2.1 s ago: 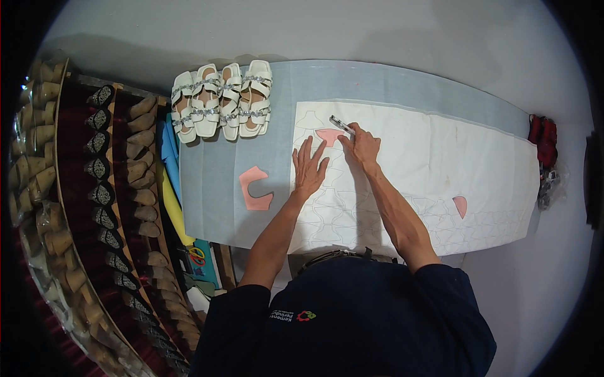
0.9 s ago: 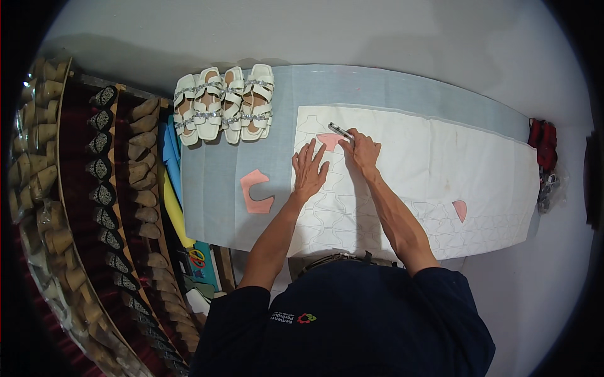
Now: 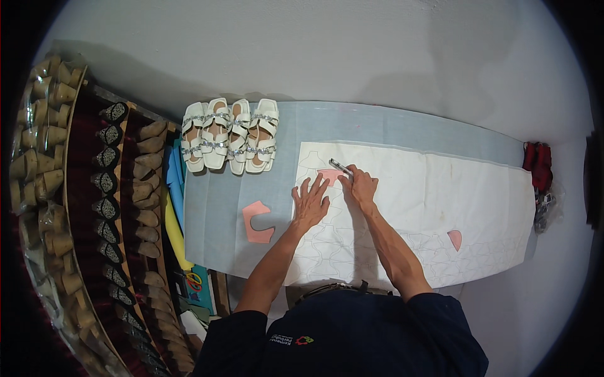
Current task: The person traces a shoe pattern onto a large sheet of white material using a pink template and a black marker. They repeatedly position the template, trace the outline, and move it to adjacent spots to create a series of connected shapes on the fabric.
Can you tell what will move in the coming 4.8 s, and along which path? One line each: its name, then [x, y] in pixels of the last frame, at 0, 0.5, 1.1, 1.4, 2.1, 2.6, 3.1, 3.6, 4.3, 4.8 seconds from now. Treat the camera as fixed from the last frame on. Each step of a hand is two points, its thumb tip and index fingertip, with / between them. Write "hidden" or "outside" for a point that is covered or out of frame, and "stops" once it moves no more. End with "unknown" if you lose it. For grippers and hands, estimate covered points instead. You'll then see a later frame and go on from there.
black marker pen: [341, 168] [356, 147] [334, 160] [333, 160] [321, 157] [318, 154] [322, 148] [328, 150] [356, 167] [353, 177]
left hand: [326, 198]/[327, 179] [342, 203]/[334, 181] [344, 209]/[338, 193] [343, 210]/[338, 194] [344, 209]/[334, 184] [341, 208]/[334, 182] [339, 207]/[333, 177] [337, 204]/[335, 184] [324, 191]/[336, 177] [328, 180]/[336, 179]
right hand: [339, 175]/[348, 168] [346, 147]/[344, 155] [322, 173]/[333, 177] [322, 173]/[333, 177] [318, 170]/[327, 171] [316, 167]/[324, 168] [317, 162]/[325, 163] [319, 161]/[325, 162] [347, 168]/[346, 173] [338, 181]/[340, 184]

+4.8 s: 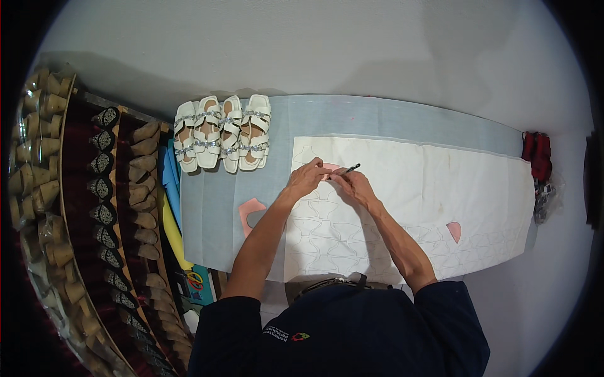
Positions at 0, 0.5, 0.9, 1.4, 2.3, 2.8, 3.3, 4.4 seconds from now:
small pink flared template: [330, 169] [330, 169] [330, 169] [327, 170] [325, 169] [326, 152] stops
black marker pen: [348, 171] [341, 174] [346, 168] [348, 159] [352, 155] [338, 149] stops
left hand: [323, 175]/[331, 173] [323, 175]/[331, 173] [321, 175]/[332, 170] [320, 176]/[331, 172] [321, 189]/[328, 174] [323, 175]/[325, 161] stops
right hand: [333, 176]/[336, 178] [328, 179]/[331, 178] [334, 176]/[335, 176] [337, 166]/[339, 168] [351, 163]/[351, 160] [339, 153]/[345, 150] stops

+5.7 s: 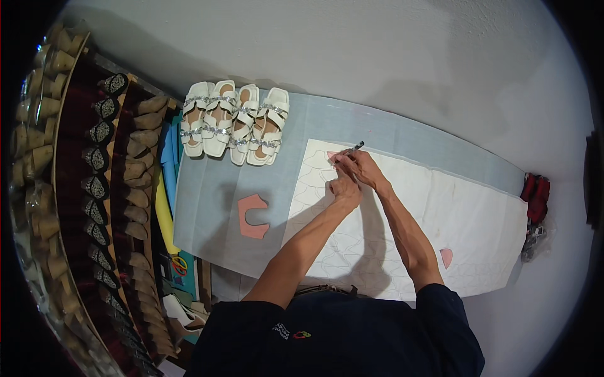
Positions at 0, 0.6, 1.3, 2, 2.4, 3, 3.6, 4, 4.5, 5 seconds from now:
black marker pen: [353, 150] [347, 148] [334, 140] [339, 137] [353, 147] [371, 158] [353, 163] [359, 161] [357, 158] [365, 150]
left hand: [356, 186]/[343, 167] [357, 186]/[345, 180] [355, 187]/[342, 171] [349, 186]/[341, 166] [342, 182]/[341, 163] [327, 162]/[341, 161] [333, 163]/[343, 163] [331, 161]/[342, 164] stops
right hand: [340, 153]/[336, 157] [333, 157]/[342, 164] [327, 148]/[333, 151] [329, 143]/[332, 146] [344, 149]/[344, 151] [359, 159]/[358, 161] [340, 167]/[342, 167] [347, 165]/[345, 166] [347, 162]/[346, 165] [357, 153]/[357, 156]

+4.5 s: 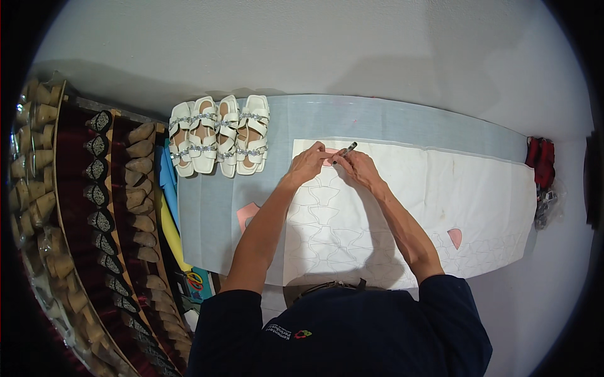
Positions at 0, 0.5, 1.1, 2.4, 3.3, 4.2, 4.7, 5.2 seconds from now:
small pink flared template: [329, 156] [330, 156] [330, 155] [345, 212] stops
black marker pen: [346, 151] [354, 141] [373, 140] [355, 195] [362, 200] stops
left hand: [320, 158]/[334, 158] [319, 159]/[333, 157] [322, 161]/[331, 155] [350, 242]/[346, 223] [335, 237]/[331, 221] [336, 237]/[331, 221] [335, 237]/[331, 221] [337, 236]/[338, 216]
right hand: [337, 157]/[337, 160] [345, 146]/[346, 148] [364, 143]/[363, 149] [349, 214]/[362, 197] [351, 218]/[370, 203] stops

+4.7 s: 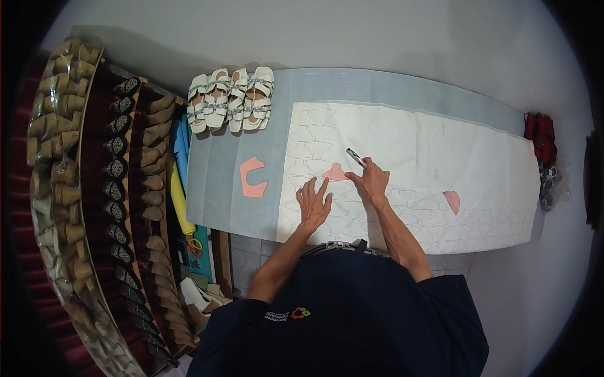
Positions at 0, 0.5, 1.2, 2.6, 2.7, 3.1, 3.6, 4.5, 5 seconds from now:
black marker pen: [357, 158] [356, 158] [341, 162] [342, 151] [343, 150] [347, 153] [355, 163] [360, 183] [341, 179]
left hand: [330, 195]/[326, 179] [332, 194]/[333, 174] [350, 200]/[339, 180] [349, 198]/[341, 180] [348, 197]/[341, 179] [343, 197]/[341, 176] [338, 195]/[340, 177] [328, 177]/[341, 177] [328, 172]/[336, 178]
right hand: [344, 175]/[364, 162] [346, 172]/[364, 162] [330, 167]/[331, 170] [335, 158]/[340, 160] [336, 158]/[341, 159] [338, 159]/[342, 162] [347, 164]/[347, 163] [351, 184]/[353, 180] [331, 182]/[331, 178]

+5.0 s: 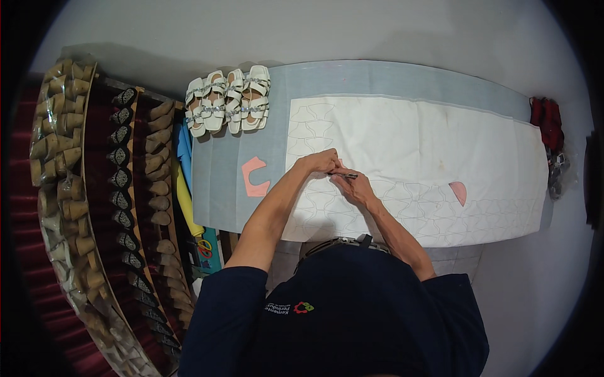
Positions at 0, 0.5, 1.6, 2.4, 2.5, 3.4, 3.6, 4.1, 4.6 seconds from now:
small pink flared template: [338, 166] [340, 169] [338, 153] [337, 150] [337, 149] [338, 150] [335, 151] stops
black marker pen: [344, 174] [359, 170] [348, 147] [352, 141] [352, 142] [354, 125] [343, 136] [337, 137] [341, 130]
right hand: [334, 178]/[334, 174] [352, 174]/[352, 173] [351, 153]/[359, 151] [348, 152]/[361, 151] [347, 152]/[362, 150] [346, 127]/[347, 133] [331, 141]/[332, 147] [326, 146]/[331, 149] [334, 137]/[342, 139]

